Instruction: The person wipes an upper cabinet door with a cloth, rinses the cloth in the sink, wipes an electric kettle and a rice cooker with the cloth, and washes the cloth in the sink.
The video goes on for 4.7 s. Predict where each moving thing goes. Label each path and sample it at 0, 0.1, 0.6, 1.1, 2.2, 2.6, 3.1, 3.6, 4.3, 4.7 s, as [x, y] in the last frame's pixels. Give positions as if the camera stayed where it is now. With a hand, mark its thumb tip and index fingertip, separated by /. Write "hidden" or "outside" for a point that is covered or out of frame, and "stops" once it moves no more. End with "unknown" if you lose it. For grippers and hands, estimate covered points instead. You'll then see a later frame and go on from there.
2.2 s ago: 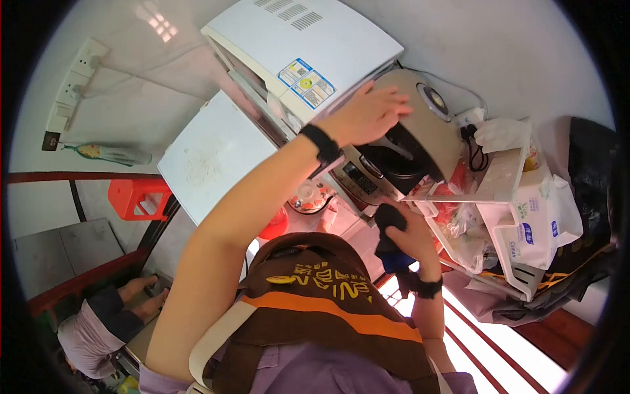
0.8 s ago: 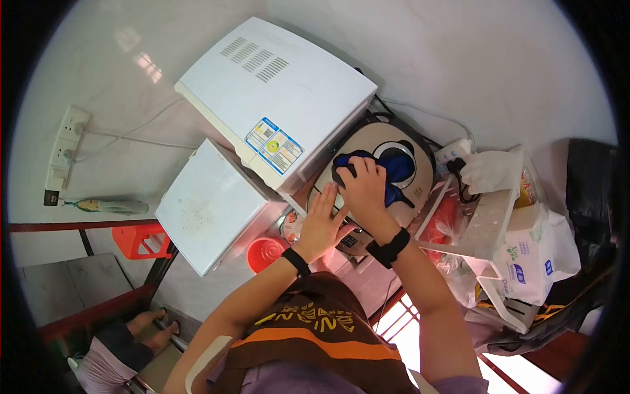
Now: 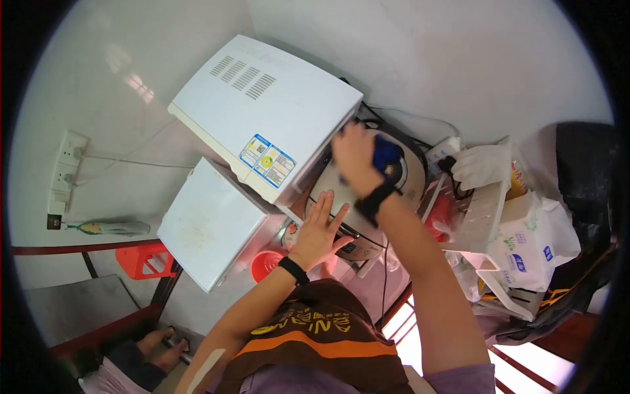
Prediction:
gray and blue cloth: [376, 153] [397, 138] [373, 146] [423, 159] [424, 188] [409, 210] [418, 192] [413, 184] [410, 191] [403, 175]
right hand: [341, 141]/[343, 139] [369, 120]/[370, 120] [341, 144]/[338, 139] [396, 131]/[399, 128] [414, 158]/[424, 152] [408, 195]/[419, 187] [415, 178]/[425, 170] [408, 167]/[417, 159] [383, 181]/[383, 172] [394, 159]/[398, 146]

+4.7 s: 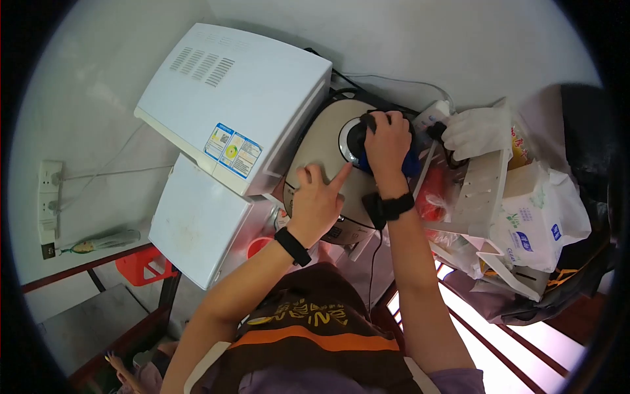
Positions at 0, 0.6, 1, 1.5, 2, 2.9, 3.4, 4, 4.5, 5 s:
gray and blue cloth: [386, 148] [381, 163] [391, 131] [374, 185] [364, 203] [314, 193] [320, 264] [280, 301] outside outside
left hand: [334, 194]/[349, 164] [334, 195]/[348, 162] [318, 209]/[313, 173] [311, 204]/[311, 177] [282, 192]/[297, 164] [173, 293]/[170, 267] [145, 312]/[140, 294] [168, 305]/[173, 295] outside outside
right hand: [374, 130]/[376, 115] [370, 156]/[369, 139] [362, 103]/[365, 96] [356, 219]/[347, 214] [331, 212]/[325, 201] [278, 179]/[279, 176] [300, 258]/[299, 252] [288, 294]/[294, 286] outside outside

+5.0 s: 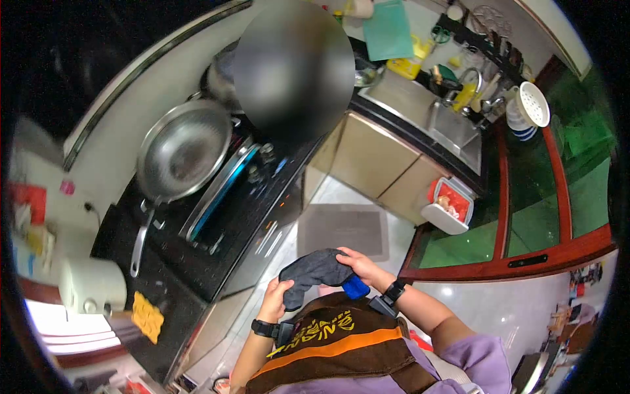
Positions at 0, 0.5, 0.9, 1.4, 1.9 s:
gray and blue cloth: [319, 272] [371, 186] [421, 124] [400, 109] [403, 108]
left hand: [292, 280]/[296, 274] [351, 171]/[354, 171] [405, 107]/[406, 111] [394, 109]/[394, 106] [401, 97]/[402, 103]
right hand: [337, 253]/[330, 250] [393, 179]/[390, 177] [440, 118]/[439, 117] [407, 115]/[409, 111] [405, 107]/[402, 111]

